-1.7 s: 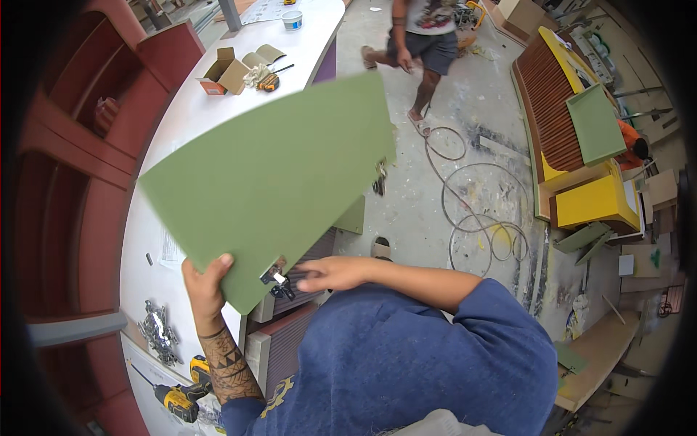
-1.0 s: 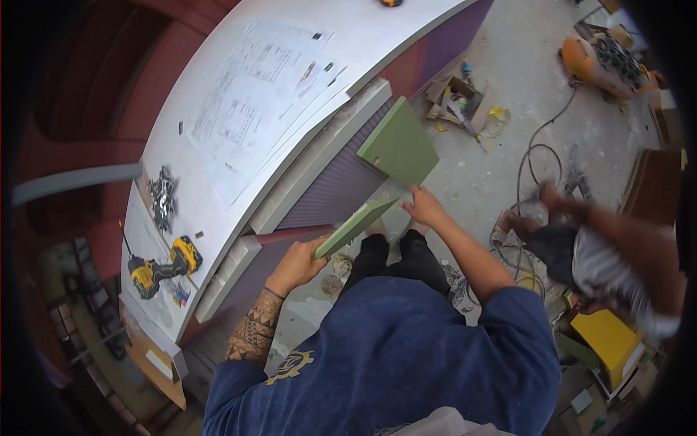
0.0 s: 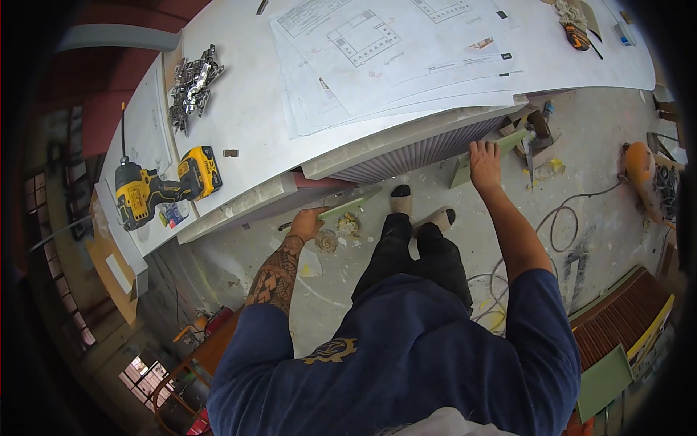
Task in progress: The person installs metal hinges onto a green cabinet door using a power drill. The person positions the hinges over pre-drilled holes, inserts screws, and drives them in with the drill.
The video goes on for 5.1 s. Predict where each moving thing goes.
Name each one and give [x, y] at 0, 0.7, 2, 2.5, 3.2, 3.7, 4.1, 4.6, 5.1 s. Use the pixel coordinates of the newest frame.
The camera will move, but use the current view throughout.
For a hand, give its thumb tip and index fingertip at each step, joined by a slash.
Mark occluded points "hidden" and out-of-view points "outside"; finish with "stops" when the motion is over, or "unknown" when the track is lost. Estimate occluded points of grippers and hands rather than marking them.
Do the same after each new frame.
green cabinet door with two fitted hinges: [335, 209] [325, 201] [306, 212] stops
green cabinet door with two round holes: [490, 156] [500, 199] [515, 165] [391, 56] [385, 39] [391, 39] stops
left hand: [322, 220]/[329, 205] [308, 213]/[310, 200] [484, 176]/[468, 156] [298, 133]/[304, 112] [326, 92]/[332, 81] [293, 125]/[309, 120] [211, 95]/[196, 97] [189, 202]/[184, 201] [176, 177]/[176, 176]
right hand: [474, 152]/[473, 142] [500, 212]/[501, 205] [562, 240]/[573, 219] [516, 111]/[497, 107] [485, 54]/[485, 62] [484, 61]/[479, 68] [474, 81]/[474, 86] [500, 107]/[499, 114] [439, 95]/[442, 100]

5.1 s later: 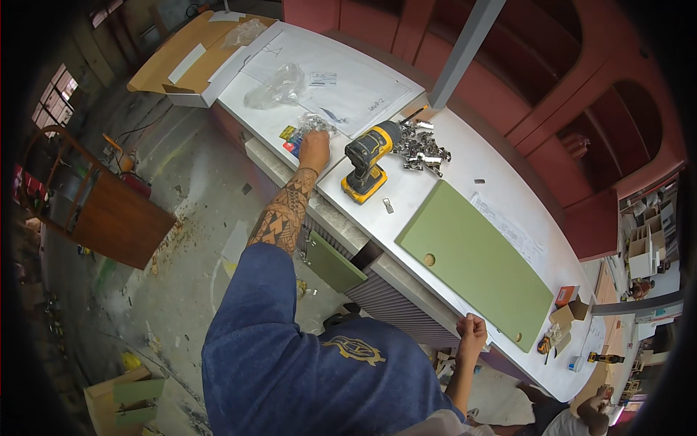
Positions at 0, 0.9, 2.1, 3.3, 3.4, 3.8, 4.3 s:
left hand: [327, 138]/[326, 136] [395, 199]/[399, 194] [305, 133]/[309, 135] [406, 276]/[410, 276] [389, 267]/[391, 267] [338, 277]/[339, 276] [322, 283]/[323, 282]
right hand: [472, 313]/[468, 315] [445, 306]/[444, 307] [420, 308]/[423, 306] [441, 236]/[440, 237] [440, 224]/[441, 225] [414, 195]/[414, 196] [414, 190]/[416, 190]

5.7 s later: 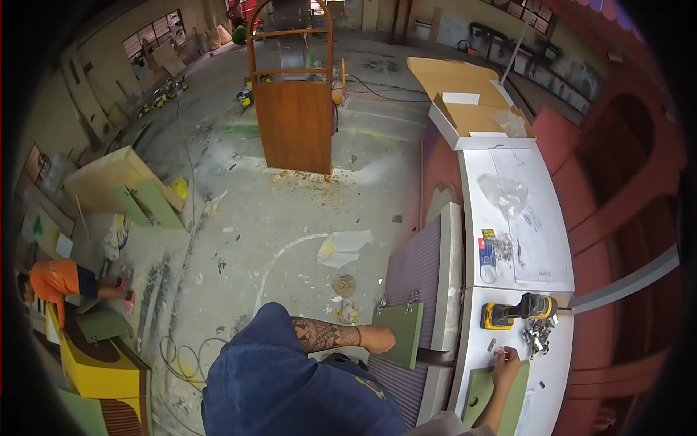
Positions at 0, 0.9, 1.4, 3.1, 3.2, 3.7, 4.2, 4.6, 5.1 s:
yellow and black cordless drill with long bit: [519, 312] [519, 312] [521, 301] outside outside [457, 433] [453, 422] [405, 398] [404, 397]
single small screw: hidden hidden hidden hidden hidden hidden [505, 411] [472, 367] [468, 371]
left hand: [388, 347]/[386, 345] [479, 287]/[484, 268] [509, 299]/[516, 288] outside outside [439, 410]/[440, 416] [434, 403]/[444, 396] [392, 385]/[401, 369] [391, 381]/[401, 366]
right hand: [500, 350]/[502, 348] [500, 342]/[502, 336] [510, 359]/[510, 357] outside outside outside [497, 419]/[500, 417] [523, 364]/[540, 357] [542, 365]/[544, 366]

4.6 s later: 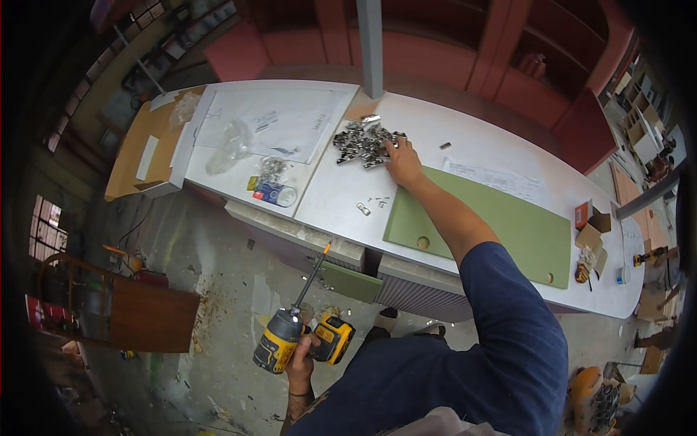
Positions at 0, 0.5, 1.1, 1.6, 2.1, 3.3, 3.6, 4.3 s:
yellow and black cordless drill with long bit: [298, 340] [302, 337] [340, 288] [356, 281] [369, 277] [401, 284] [413, 285] [383, 287]
metal cabinet hinge: [389, 145] [397, 136] [427, 256] [491, 281] [537, 300] [534, 291] stops
single small screw: [331, 241] [341, 243] [432, 217] [449, 228] [468, 231] [494, 247] [507, 254] [480, 244]
left hand: [305, 337]/[302, 319] [308, 334]/[303, 316] [349, 288]/[355, 273] [363, 279]/[371, 265] [378, 276]/[388, 262] [411, 285]/[419, 272] [422, 287]/[430, 275] [393, 289]/[403, 276]
right hand: [390, 161]/[388, 139] [394, 140]/[399, 136] [427, 260]/[421, 266] [480, 282]/[477, 282] [542, 299]/[534, 298] [541, 290]/[532, 299] stops

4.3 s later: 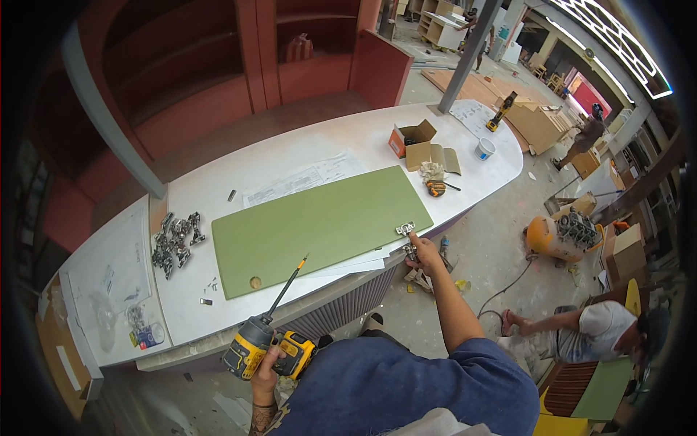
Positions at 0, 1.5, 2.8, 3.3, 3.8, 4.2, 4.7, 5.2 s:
yellow and black cordless drill with long bit: [265, 351] [263, 352] [257, 352] [259, 346] [260, 344] [253, 348] [179, 342] [169, 330]
metal cabinet hinge: [407, 237] [409, 236] [407, 236] [409, 238] [409, 241] [411, 243] [421, 241] [411, 242]
single small screw: [307, 255] [307, 260] [296, 260] [305, 255] [310, 252] [295, 241] [203, 241] [134, 239]
left hand: [273, 347]/[271, 330] [272, 351]/[272, 338] [262, 350]/[264, 339] [265, 345]/[265, 329] [266, 342]/[265, 325] [261, 346]/[260, 329] [183, 331]/[176, 321] [161, 311]/[156, 304]

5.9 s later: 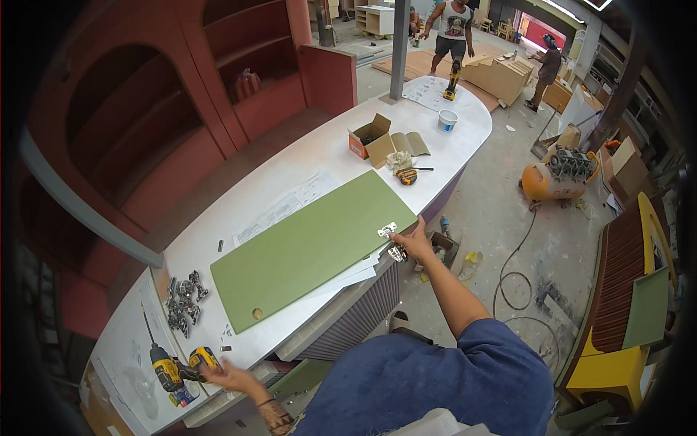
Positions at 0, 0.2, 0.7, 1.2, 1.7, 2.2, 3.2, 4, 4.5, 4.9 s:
green cabinet door with two round holes: [314, 244] [314, 242] [312, 239] [309, 245] [315, 252] [319, 254] [314, 259] stops
metal cabinet hinge: [392, 239] [392, 239] [388, 240] [386, 241] [391, 239] [391, 246] [391, 260] [393, 242] stops
single small screw: hidden hidden hidden hidden hidden hidden hidden [142, 304] [143, 300] [134, 288]
left hand: [222, 353]/[204, 357] [259, 319]/[235, 310] [256, 311]/[230, 307] [254, 316]/[233, 319] [258, 325]/[232, 323] [376, 260]/[370, 239] [377, 262]/[376, 245] [198, 376]/[183, 386] [177, 355]/[173, 350] [174, 364]/[167, 354]
right hand: [393, 232]/[420, 217] [391, 232]/[418, 215] [388, 234]/[413, 215] [386, 234]/[411, 215] [390, 232]/[413, 216] [392, 244]/[405, 234] [393, 255]/[401, 242] [393, 240]/[403, 233] [393, 237]/[398, 236] [391, 241]/[394, 249]

